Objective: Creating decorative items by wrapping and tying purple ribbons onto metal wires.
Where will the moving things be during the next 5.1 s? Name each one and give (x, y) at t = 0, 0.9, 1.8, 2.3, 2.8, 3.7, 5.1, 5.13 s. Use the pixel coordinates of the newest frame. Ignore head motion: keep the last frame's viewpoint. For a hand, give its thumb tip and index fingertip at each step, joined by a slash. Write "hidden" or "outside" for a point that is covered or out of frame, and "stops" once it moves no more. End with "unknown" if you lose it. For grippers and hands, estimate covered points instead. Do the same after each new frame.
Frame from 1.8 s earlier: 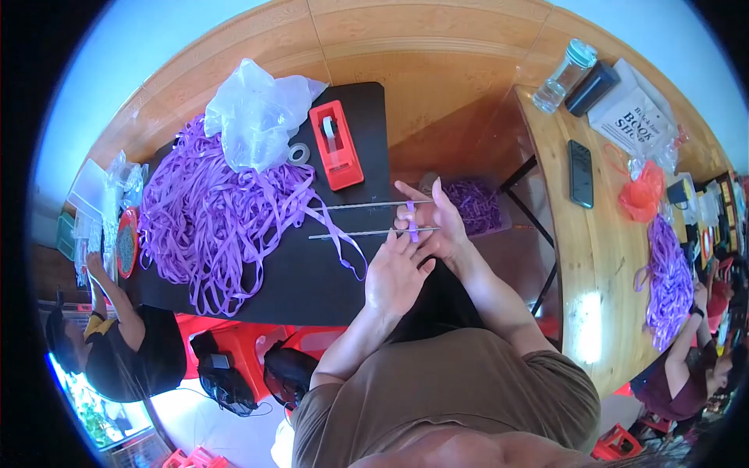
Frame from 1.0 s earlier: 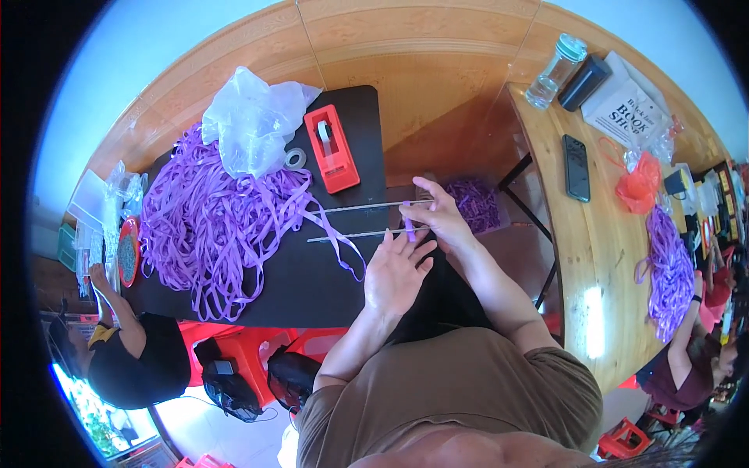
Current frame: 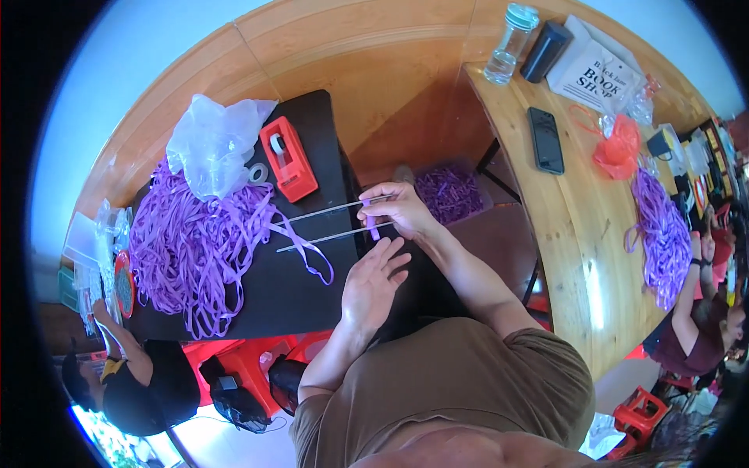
purple ribbon loop: (302, 247) (302, 247) (447, 292) (431, 248) (429, 251) (394, 218) (388, 255) (388, 257)
left hand: (371, 255)/(391, 240) (384, 367)/(410, 354) (429, 296)/(437, 261) (435, 273)/(440, 264) (432, 272)/(438, 266) (392, 228)/(395, 219) (403, 309)/(407, 305) (403, 311)/(406, 307)
right hand: (368, 208)/(363, 199) (371, 259)/(359, 249) (454, 280)/(444, 286) (460, 254)/(447, 226) (438, 248)/(435, 243) (385, 186)/(381, 181) (395, 280)/(394, 276) (395, 284)/(394, 280)

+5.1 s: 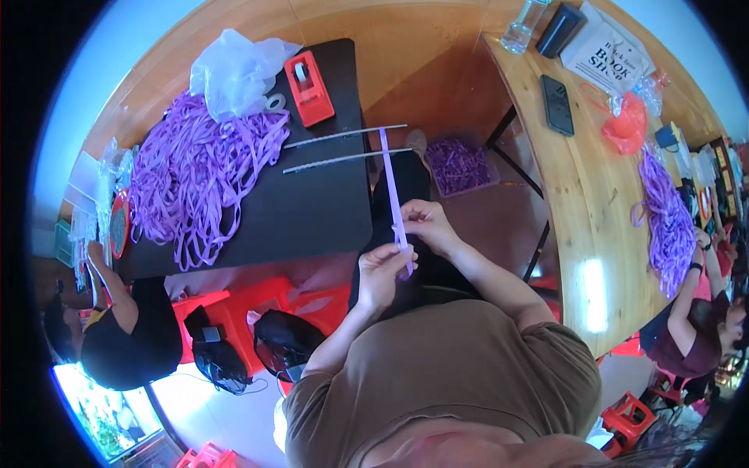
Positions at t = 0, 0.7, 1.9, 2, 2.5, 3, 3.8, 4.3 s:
purple ribbon loop: (393, 204) (390, 208) (392, 205) (391, 203) (440, 204) (490, 205) (449, 220) (447, 218)
left hand: (405, 253)/(409, 250) (387, 274)/(391, 268) (403, 279)/(402, 270) (404, 274)/(403, 269) (420, 144)/(426, 142) (486, 206)/(492, 218) (468, 183)/(468, 191) (256, 100)/(278, 93)
right hand: (399, 227)/(399, 222) (403, 265)/(405, 267) (406, 284)/(406, 281) (406, 285)/(407, 283) (468, 255)/(468, 252) (503, 220)/(506, 200) (474, 201)/(488, 190) (628, 88)/(619, 75)

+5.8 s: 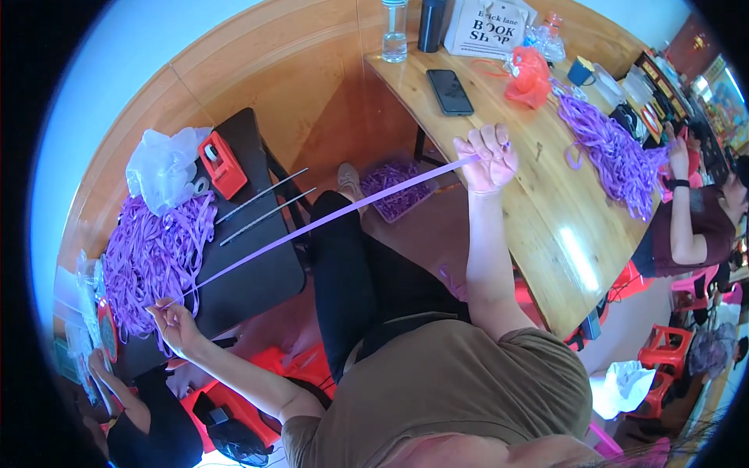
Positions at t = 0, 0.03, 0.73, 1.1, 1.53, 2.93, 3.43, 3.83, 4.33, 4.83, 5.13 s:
purple ribbon loop: (331, 218) (331, 218) (307, 230) (319, 241) (353, 256) (358, 247) (368, 253) (340, 210) (308, 195) (328, 187) (303, 196)
left hand: (150, 309)/(155, 305) (150, 310)/(155, 306) (150, 316)/(150, 307) (213, 282)/(205, 273) (347, 266)/(344, 246) (349, 261)/(341, 230) (367, 241)/(371, 240) (344, 214)/(348, 208) (320, 211)/(319, 206) (342, 206)/(341, 199) (312, 211)/(311, 202)
right hand: (513, 150)/(506, 149) (513, 150)/(506, 149) (513, 148)/(509, 148) (487, 156)/(477, 155) (364, 257)/(356, 249) (367, 251)/(351, 233) (365, 202)/(357, 194) (319, 172)/(314, 162) (289, 179)/(280, 171) (303, 163)/(295, 155) (284, 168)/(277, 161)

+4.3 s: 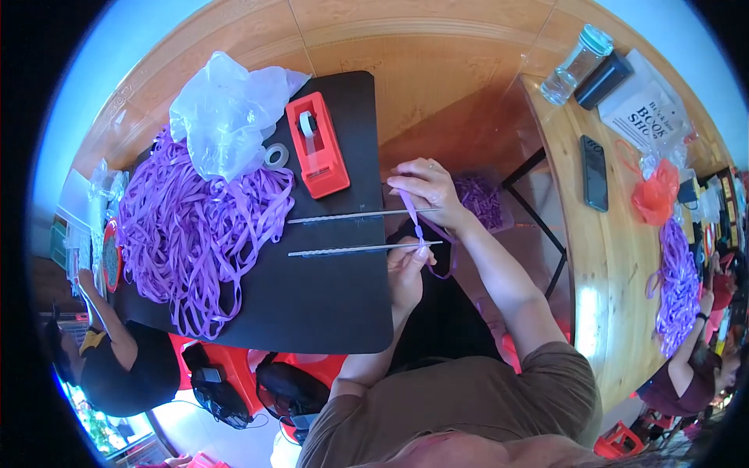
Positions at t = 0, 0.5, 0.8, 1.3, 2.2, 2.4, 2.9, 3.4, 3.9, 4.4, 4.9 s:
purple ribbon loop: (418, 228) (445, 231) (410, 226) (415, 247) (409, 288) (408, 290) (409, 291) (407, 280) stops
left hand: (424, 253)/(426, 246) (451, 258)/(454, 250) (415, 248)/(418, 238) (420, 267)/(424, 262) (406, 341)/(412, 340) (408, 341)/(412, 338) (411, 320)/(410, 312) stops
right hand: (398, 194)/(393, 183) (423, 184)/(420, 173) (396, 176)/(391, 166) (403, 235)/(401, 228) (415, 353)/(410, 356) (415, 359)/(411, 361) (411, 368)/(405, 366) (448, 288)/(446, 281) (410, 206)/(398, 183) (404, 205)/(391, 186) (407, 201)/(396, 187)

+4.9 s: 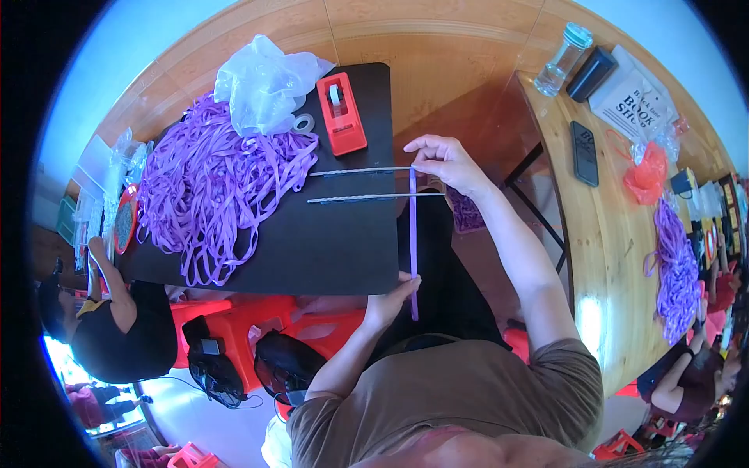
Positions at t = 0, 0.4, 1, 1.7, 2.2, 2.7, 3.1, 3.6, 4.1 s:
purple ribbon loop: (413, 242) (415, 241) (415, 248) (414, 248) (417, 180) (414, 168) (416, 187) (428, 178) (429, 172)
left hand: (415, 281)/(414, 282) (416, 282)/(416, 283) (418, 287)/(417, 286) (412, 293)/(412, 293) (420, 255)/(424, 241) (422, 199)/(413, 184) (418, 179)/(415, 166) (428, 190)/(431, 182) (429, 190)/(439, 186)
right hand: (416, 165)/(407, 153) (422, 161)/(417, 149) (419, 251)/(414, 242) (419, 272)/(417, 265) (428, 149)/(421, 145) (412, 144)/(411, 147) (420, 176)/(419, 180) (451, 205)/(449, 205) (444, 224)/(439, 200)

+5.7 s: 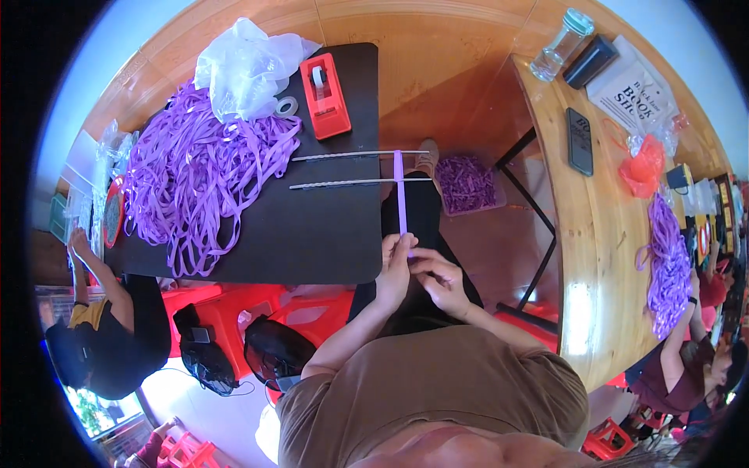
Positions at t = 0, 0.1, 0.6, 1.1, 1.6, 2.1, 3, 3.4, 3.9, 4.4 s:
purple ribbon loop: (401, 201) (401, 198) (400, 199) (402, 208) (402, 150) (401, 153) (397, 168) stops
left hand: (406, 239)/(412, 240) (404, 240)/(409, 242) (398, 254)/(406, 263) (401, 260)/(407, 251) (417, 202)/(406, 186) (402, 169)/(390, 154) (403, 172)/(406, 163) (402, 179)/(403, 167) (408, 192)/(405, 179) (367, 179)/(407, 178)
right hand: (421, 278)/(416, 274) (432, 255)/(428, 248) (411, 252)/(402, 237) (404, 238)/(399, 226) (394, 128)/(400, 129) (397, 130)/(403, 131) (418, 184)/(414, 167) (406, 194)/(403, 192) (400, 190)/(397, 195) (398, 188)/(394, 195)

